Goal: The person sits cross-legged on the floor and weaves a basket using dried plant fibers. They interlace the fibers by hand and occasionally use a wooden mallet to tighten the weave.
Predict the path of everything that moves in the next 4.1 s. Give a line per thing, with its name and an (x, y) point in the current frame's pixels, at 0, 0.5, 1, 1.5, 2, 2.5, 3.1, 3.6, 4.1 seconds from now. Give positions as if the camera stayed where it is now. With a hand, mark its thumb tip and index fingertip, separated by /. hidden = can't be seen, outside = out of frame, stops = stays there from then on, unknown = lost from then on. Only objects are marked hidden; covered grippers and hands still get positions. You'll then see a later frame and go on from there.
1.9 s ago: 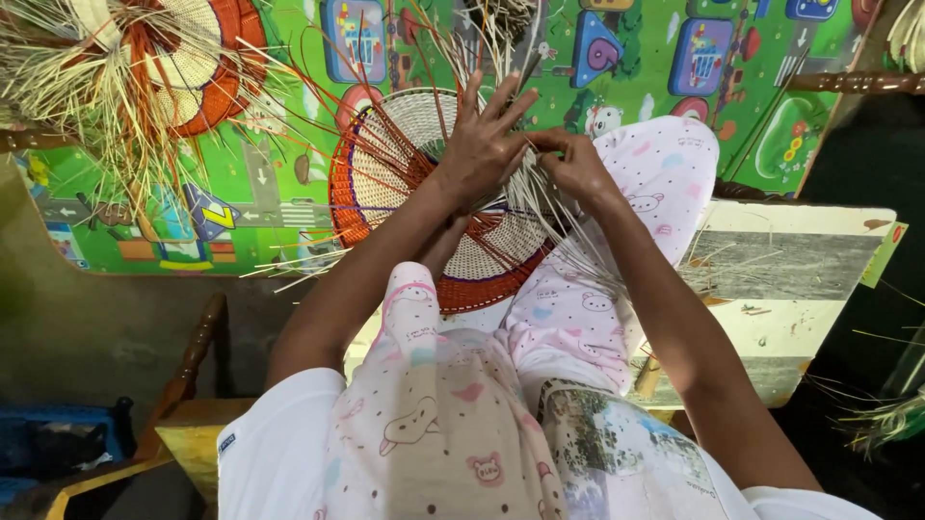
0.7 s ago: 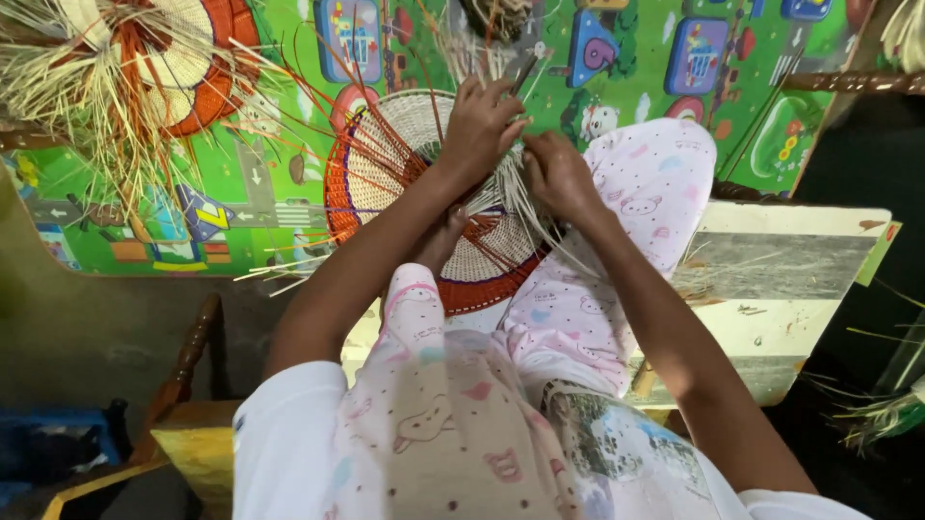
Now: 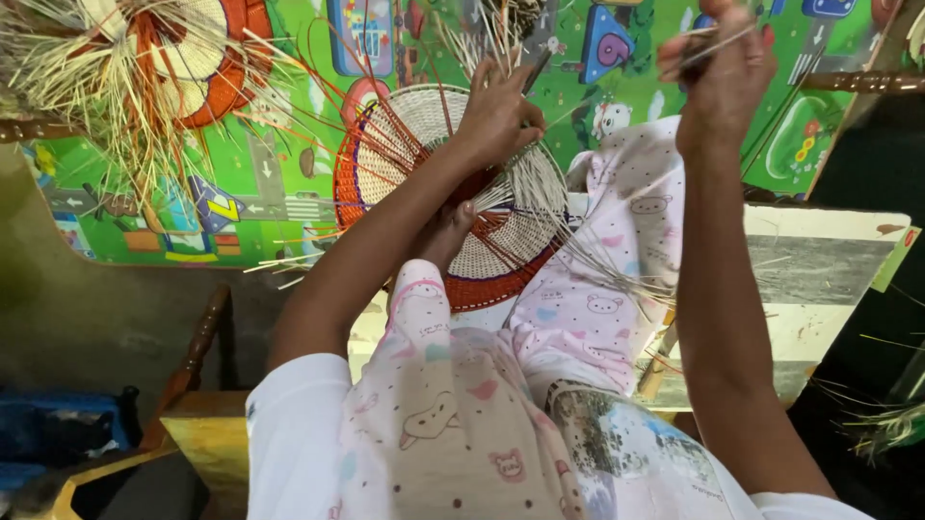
left hand: (544, 134)/(542, 133) (530, 140)/(524, 142) (542, 149)/(544, 143) (525, 143)/(535, 138) (303, 162)/(301, 167) (455, 45)/(443, 56) (496, 166)/(489, 172) (465, 218)/(457, 214) (420, 256)/(415, 254)
right hand: (693, 38)/(667, 52) (542, 151)/(533, 142) (544, 151)/(531, 144) (546, 149)/(541, 138) (506, 164)/(501, 167) (501, 160)/(506, 173) (502, 172)/(504, 174) (491, 202)/(485, 197) (477, 205)/(482, 207)

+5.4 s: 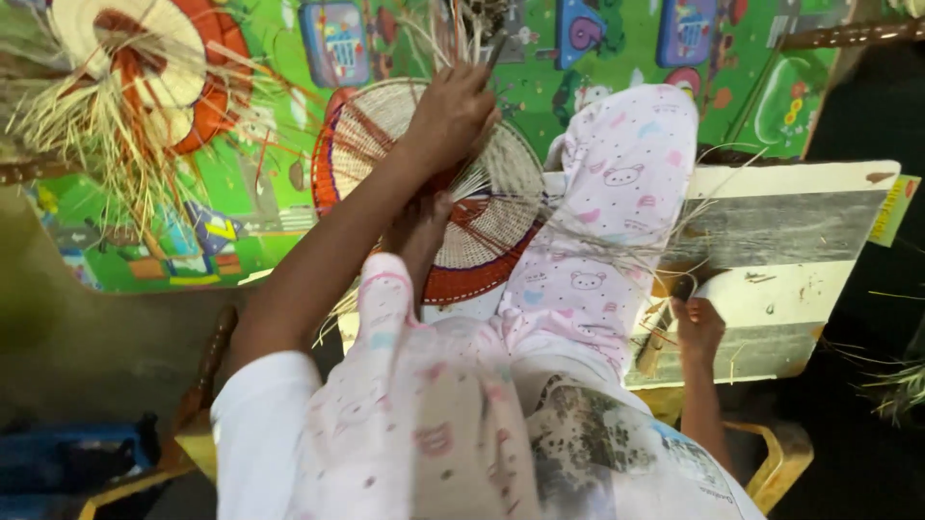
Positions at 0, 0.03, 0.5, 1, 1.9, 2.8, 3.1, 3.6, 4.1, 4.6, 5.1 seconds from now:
curved knife with wooden handle: (669, 312) (674, 315) (852, 208) (558, 113) (543, 132) (560, 140) (560, 138) (549, 142) (555, 154) (554, 156) (668, 212)
left hand: (500, 111)/(489, 103) (495, 108)/(481, 99) (483, 114)/(460, 88) (475, 114)/(462, 97) (475, 113)/(462, 98) (477, 118)/(462, 102) (477, 120)/(462, 99) (478, 120)/(460, 100) (479, 119)/(461, 101) (480, 118)/(462, 97) (476, 111)/(480, 77)
right hand: (682, 302)/(690, 309) (692, 303)/(699, 307) (823, 219)/(819, 197) (513, 105)/(541, 144) (520, 133)/(537, 142) (528, 131)/(539, 137) (531, 127)/(538, 133) (521, 130)/(531, 134) (529, 137)/(534, 133) (527, 133)/(533, 133) (630, 95)/(620, 80)

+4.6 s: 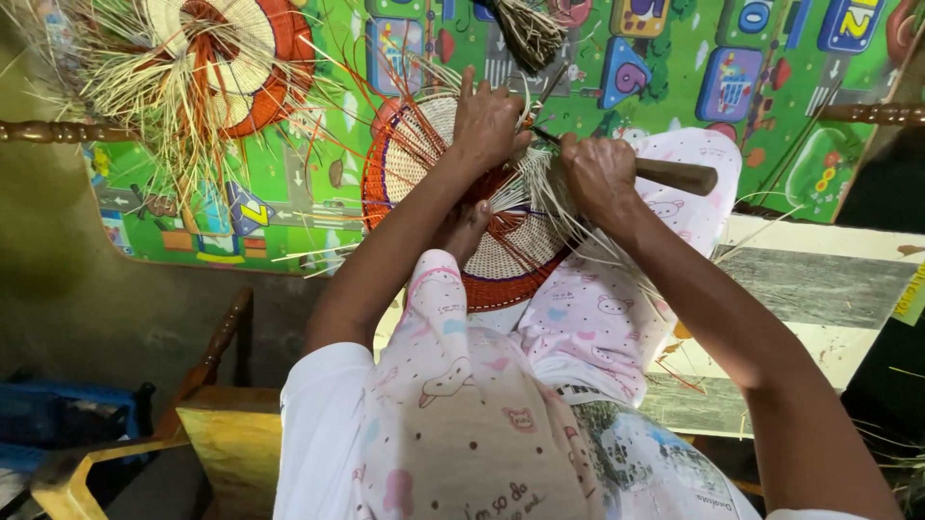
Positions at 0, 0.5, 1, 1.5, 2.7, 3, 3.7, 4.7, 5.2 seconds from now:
curved knife with wooden handle: (626, 162) (768, 199) (760, 363) (805, 335) stops
left hand: (534, 134)/(520, 112) (532, 127)/(542, 95) (546, 129)/(548, 121) (534, 135)/(532, 135) (545, 145)/(542, 134) (537, 143)/(531, 137) (524, 123)/(526, 116) stops
right hand: (577, 153)/(582, 154) (686, 128)/(678, 113) (773, 311)/(767, 324) (820, 213)/(819, 190) (546, 130)/(543, 120) (583, 114)/(585, 97) (567, 126)/(569, 121) (531, 135)/(541, 129) (543, 139)/(552, 135)

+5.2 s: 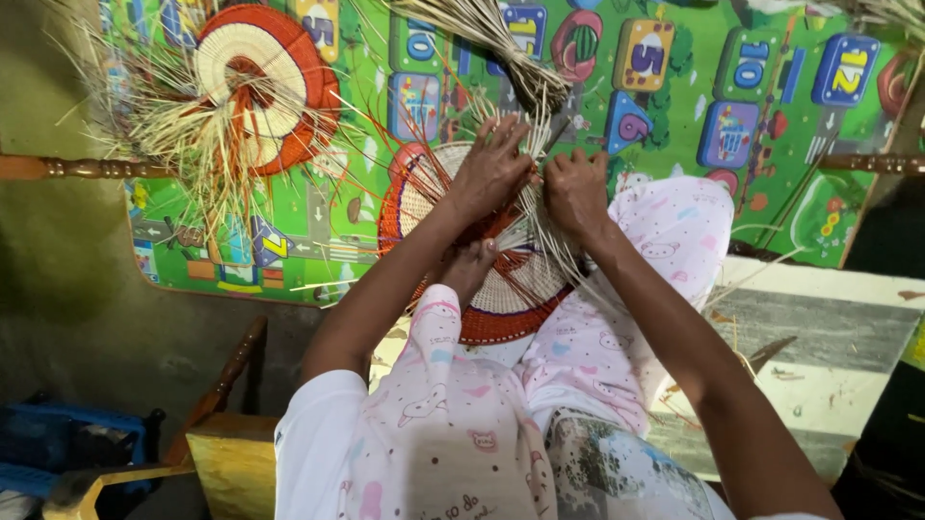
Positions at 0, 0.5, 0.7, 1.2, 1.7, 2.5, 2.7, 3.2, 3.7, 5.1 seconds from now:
left hand: (532, 174)/(523, 166) (530, 175)/(524, 158) (524, 134)/(524, 120) (521, 190)/(512, 196) (520, 164)/(525, 171) (523, 217)/(528, 210) (519, 217)/(521, 209) (522, 208)/(508, 209) (529, 213)/(516, 211) (533, 212)/(520, 217)
right hand: (544, 183)/(552, 180) (620, 167)/(607, 156) (576, 176)/(572, 170) (531, 240)/(529, 222) (515, 214)/(523, 190) (528, 209)/(536, 197) (519, 193)/(529, 190) (538, 210)/(541, 204) (544, 218)/(553, 217) (548, 203)/(549, 195)

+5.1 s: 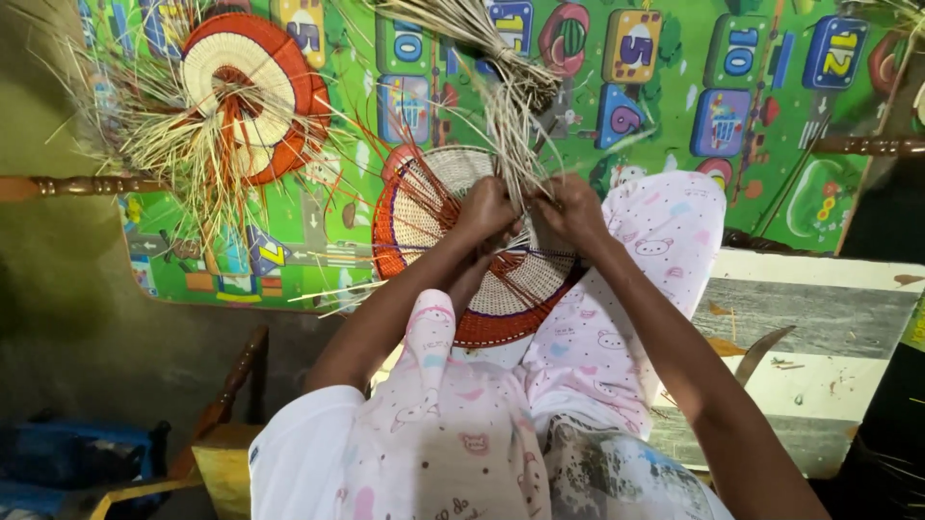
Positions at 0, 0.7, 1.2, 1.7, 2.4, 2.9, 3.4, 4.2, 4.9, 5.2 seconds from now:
left hand: (523, 215)/(511, 221) (522, 211)/(515, 216) (519, 206)/(512, 209) (527, 203)/(515, 201) (521, 203)/(517, 205) (521, 202)/(521, 214) (518, 207)/(520, 214) (518, 201)/(517, 201) (474, 122)/(471, 110) (410, 60)/(397, 47)
right hand: (539, 204)/(539, 197) (540, 203)/(544, 199) (536, 186)/(544, 184) (545, 197)/(548, 194) (545, 197)/(547, 188) (546, 202)/(546, 198) (541, 185)/(550, 184) (536, 191)/(542, 178) (575, 244)/(586, 258) (582, 214)/(592, 237)

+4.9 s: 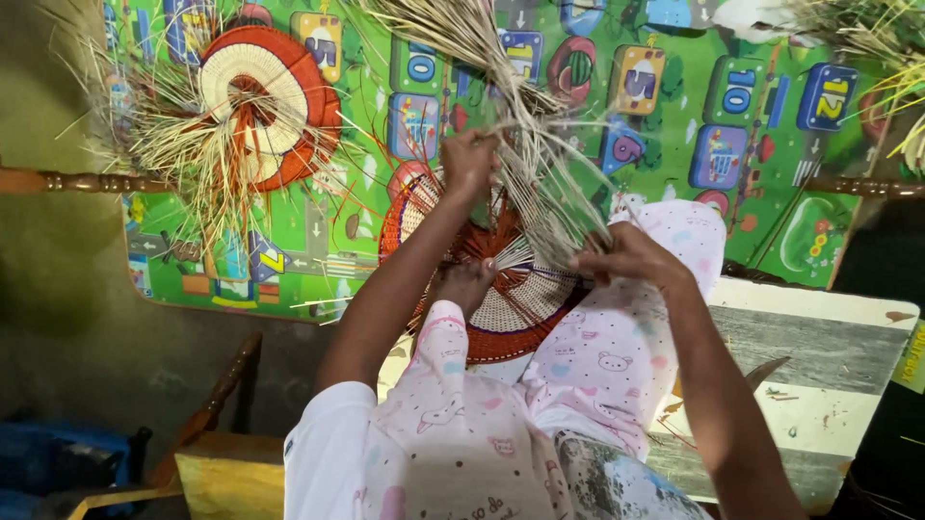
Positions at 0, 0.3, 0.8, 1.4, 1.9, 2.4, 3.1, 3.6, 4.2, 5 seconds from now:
left hand: (491, 141)/(488, 130) (433, 79)/(422, 66) (530, 245)/(556, 182) (538, 310)/(566, 234) (542, 221)/(547, 208) (528, 196)/(527, 194) (532, 185)/(561, 153) (547, 205)/(543, 208) (550, 205)/(550, 202) (554, 187)/(543, 189)
right hand: (584, 263)/(595, 278) (592, 236)/(600, 258) (626, 250)/(632, 248) (709, 422)/(705, 427) (561, 220)/(546, 208) (556, 193)/(558, 191) (690, 93)/(692, 82) (602, 168)/(590, 169) (644, 103)/(612, 129) (562, 210)/(551, 198)

